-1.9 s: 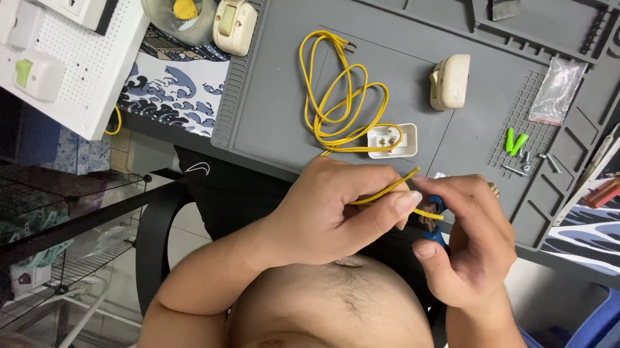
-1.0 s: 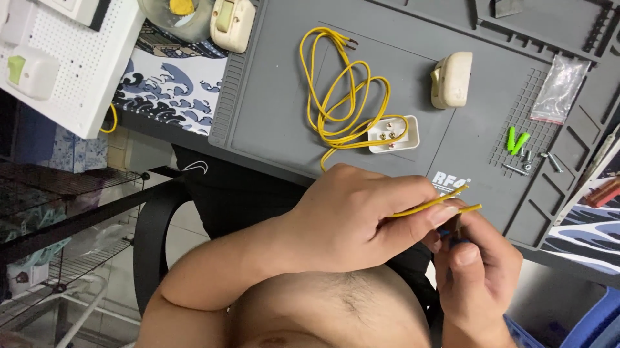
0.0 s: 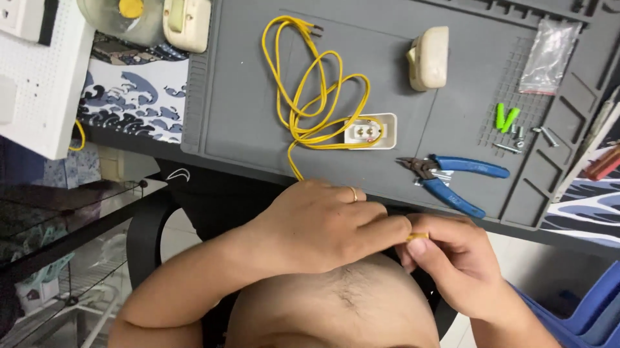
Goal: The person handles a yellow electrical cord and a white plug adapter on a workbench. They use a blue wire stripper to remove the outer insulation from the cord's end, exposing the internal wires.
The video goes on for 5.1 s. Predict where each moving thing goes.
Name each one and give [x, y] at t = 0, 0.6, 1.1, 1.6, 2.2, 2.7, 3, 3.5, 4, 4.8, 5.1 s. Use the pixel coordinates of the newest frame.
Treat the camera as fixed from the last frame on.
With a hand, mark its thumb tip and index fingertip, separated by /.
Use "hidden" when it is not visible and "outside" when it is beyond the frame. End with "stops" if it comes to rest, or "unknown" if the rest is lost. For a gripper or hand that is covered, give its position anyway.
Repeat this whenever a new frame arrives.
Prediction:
left hand: [378, 218]/[385, 227] [368, 222]/[374, 243] [387, 229]/[375, 229] [392, 209]/[384, 211] [385, 225]/[395, 233] [410, 208]/[381, 214] [396, 220]/[396, 220] [416, 232]/[397, 222] [423, 190]/[396, 208] [402, 202]/[404, 205] [413, 199]/[386, 199]
right hand: [412, 236]/[407, 263] [404, 262]/[400, 275] [396, 250]/[415, 251] [427, 240]/[402, 231] [422, 246]/[411, 263] [445, 225]/[423, 183] [451, 242]/[422, 254] [428, 238]/[424, 236] [442, 199]/[456, 170] [435, 214]/[433, 252] [431, 215]/[442, 191]

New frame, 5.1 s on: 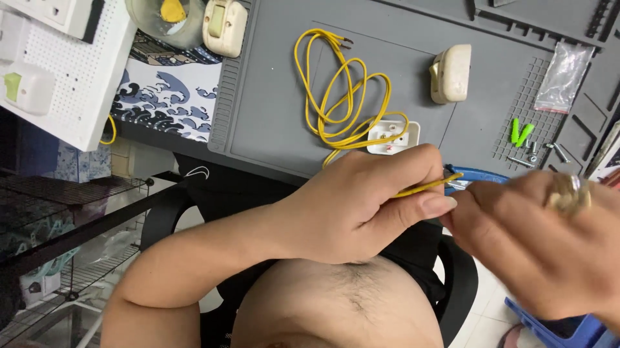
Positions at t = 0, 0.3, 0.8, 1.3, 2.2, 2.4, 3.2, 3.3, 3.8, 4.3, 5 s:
yellow electrical cord: [341, 120] [338, 118] [348, 107] [351, 99] [335, 92] [351, 66] [383, 41] [382, 44] [395, 35] [394, 32] [398, 25]
left hand: [439, 200]/[411, 201] [452, 178]/[414, 195] [437, 193]/[456, 204] [464, 193]/[443, 192] [496, 94]/[470, 126] [579, 39]/[516, 83] [561, 45]/[544, 61] [553, 63]/[545, 65] [536, 89]/[555, 76] [591, 62]/[555, 85] [594, 84]/[551, 103]
right hand: [450, 218]/[461, 196] [461, 201]/[499, 161] [460, 214]/[469, 238] [480, 216]/[458, 198] [536, 139]/[512, 143] [553, 135]/[521, 103] [575, 79]/[560, 85] [584, 77]/[554, 91] outside/[569, 111] [573, 116]/[561, 125] outside/[588, 177]

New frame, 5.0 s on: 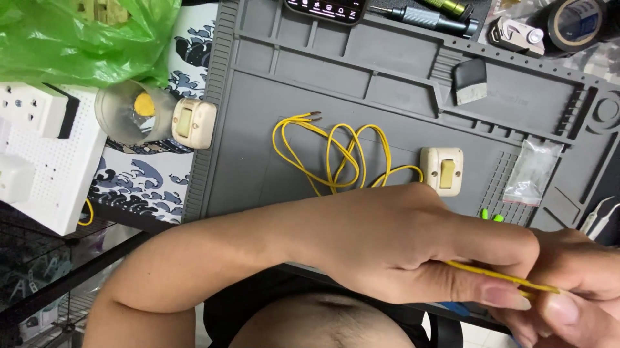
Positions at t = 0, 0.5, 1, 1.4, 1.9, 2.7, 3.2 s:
yellow electrical cord: [344, 162] [418, 170] [416, 162] [365, 144] [362, 151] [357, 156] [354, 148]
left hand: [501, 301]/[475, 285] [456, 118]/[449, 137] [485, 168]/[456, 180] [502, 217]/[466, 227] [498, 220]/[486, 255] [497, 278]/[489, 242] [490, 257]/[438, 278]
right hand: [551, 298]/[527, 333] [593, 179]/[574, 213] [503, 157]/[517, 128] [517, 195]/[502, 201] [508, 212]/[511, 215] [522, 254]/[511, 243] [513, 243]/[525, 236]

